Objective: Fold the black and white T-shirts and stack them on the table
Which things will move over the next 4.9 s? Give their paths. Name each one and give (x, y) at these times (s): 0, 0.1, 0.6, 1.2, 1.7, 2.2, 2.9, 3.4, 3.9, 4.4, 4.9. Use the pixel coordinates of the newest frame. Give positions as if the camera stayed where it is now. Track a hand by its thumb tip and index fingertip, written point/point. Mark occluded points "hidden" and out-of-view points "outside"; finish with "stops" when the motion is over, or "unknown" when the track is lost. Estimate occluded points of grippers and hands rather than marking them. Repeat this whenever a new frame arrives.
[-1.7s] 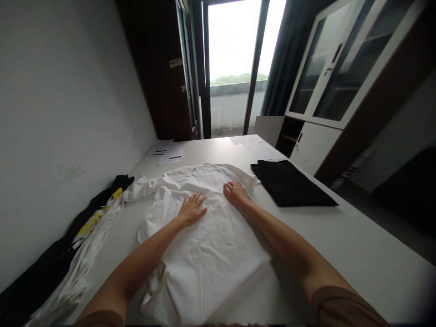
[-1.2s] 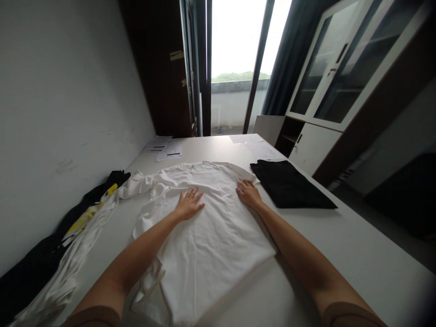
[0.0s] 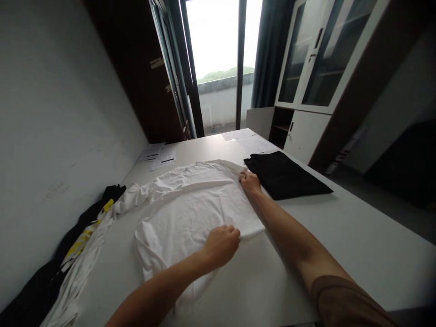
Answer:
white T-shirt: (198, 218) (191, 215) (190, 209) (191, 213) (206, 224) (206, 224) (206, 228) stops
left hand: (238, 240)/(237, 243) (231, 222)/(232, 230) (235, 236)/(231, 219) (226, 231)/(221, 232) (249, 276)/(242, 278) (250, 263)/(251, 253) outside/(268, 291) (257, 286)/(259, 283) unknown
right hand: (242, 177)/(240, 174) (240, 178)/(239, 175) (242, 175)/(242, 170) (240, 179)/(240, 178) (242, 176)/(242, 173) (242, 177)/(241, 175) (240, 175)/(240, 169) (242, 172)/(241, 167) (240, 180)/(239, 177) (243, 168)/(243, 162) (240, 171)/(238, 167)

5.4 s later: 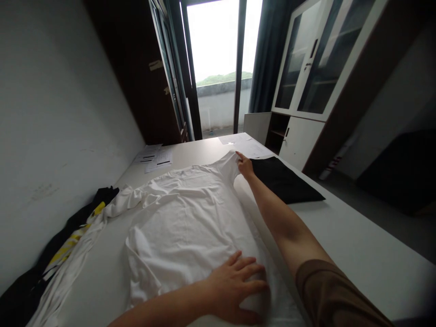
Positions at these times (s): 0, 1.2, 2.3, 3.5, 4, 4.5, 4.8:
white T-shirt: (194, 232) (199, 231) (200, 238) (209, 236) (206, 238) (208, 229) (206, 222)
left hand: outside/(268, 289) (230, 272)/(232, 262) (138, 300)/(136, 311) (182, 188)/(176, 182) (183, 185)/(178, 179) (187, 178)/(183, 173) (186, 176)/(184, 171)
right hand: (240, 162)/(236, 153) (241, 175)/(239, 169) (237, 177)/(235, 173) (236, 177)/(234, 175) (239, 174)/(238, 173) (242, 169)/(241, 167) (246, 167)/(246, 162)

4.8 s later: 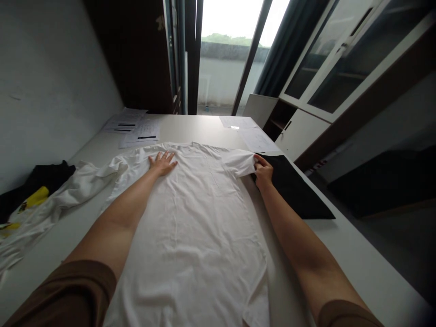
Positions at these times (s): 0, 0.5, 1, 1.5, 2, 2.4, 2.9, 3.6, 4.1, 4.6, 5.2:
white T-shirt: (194, 223) (183, 213) (184, 228) (182, 227) (174, 241) (158, 249) (148, 251) (161, 247) (163, 221) (162, 217) (157, 219)
left hand: (176, 162)/(173, 154) (233, 229)/(237, 221) outside/(288, 317) (292, 322)/(272, 313) (241, 320)/(255, 305) outside/(217, 289) outside (171, 326)/(186, 290) (179, 304)/(188, 296) (176, 296)/(182, 288) (193, 301)/(201, 294)
right hand: (254, 163)/(254, 156) (248, 165)/(244, 162) (247, 165)/(244, 162) (242, 165)/(241, 159) (228, 147)/(224, 142) (193, 137)/(188, 131) (163, 158)/(160, 152) (178, 160)/(176, 158) (195, 149)/(194, 144) (196, 140)/(197, 140) (175, 159)/(178, 156)

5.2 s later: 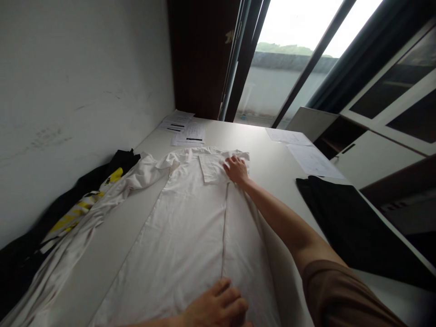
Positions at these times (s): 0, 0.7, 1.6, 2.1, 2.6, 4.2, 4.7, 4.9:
white T-shirt: (204, 223) (203, 226) (203, 226) (202, 229) (202, 232) (211, 229) (215, 242) (218, 243)
left hand: outside/(254, 323) outside/(256, 326) outside outside outside (196, 258)/(201, 235) (150, 292)/(156, 275) (169, 307)/(177, 299)
right hand: (224, 165)/(226, 162) (211, 169)/(211, 174) (238, 164)/(241, 159) (239, 166)/(242, 160) (235, 163)/(239, 160) (224, 144)/(221, 147) (236, 151)/(233, 155) (235, 155)/(234, 159)

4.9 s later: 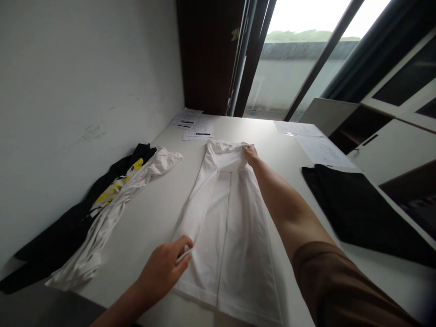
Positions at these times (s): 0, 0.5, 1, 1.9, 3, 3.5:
left hand: (186, 254)/(191, 250) (224, 286)/(237, 274) (232, 293)/(240, 291) (239, 321)/(243, 299) (248, 314)/(242, 306) (184, 225)/(198, 218)
right hand: (241, 146)/(240, 149) (251, 150)/(252, 151) unknown

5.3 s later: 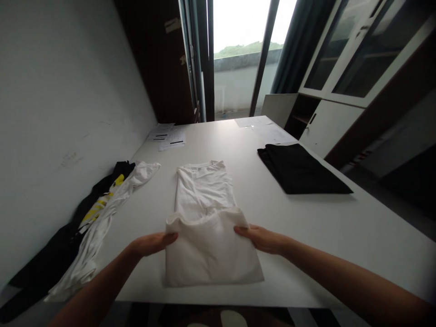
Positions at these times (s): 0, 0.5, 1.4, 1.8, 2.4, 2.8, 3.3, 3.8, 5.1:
white T-shirt: (210, 223) (206, 209) (204, 194) (205, 194) (206, 194) (202, 193) (204, 199) stops
right hand: (234, 227)/(226, 238) (223, 179)/(220, 180) (219, 165)/(214, 165) (216, 168)/(214, 164) (204, 181)/(202, 173) (206, 178)/(206, 171) (206, 188)/(209, 176) (209, 216)/(205, 201) (204, 238)/(200, 209)

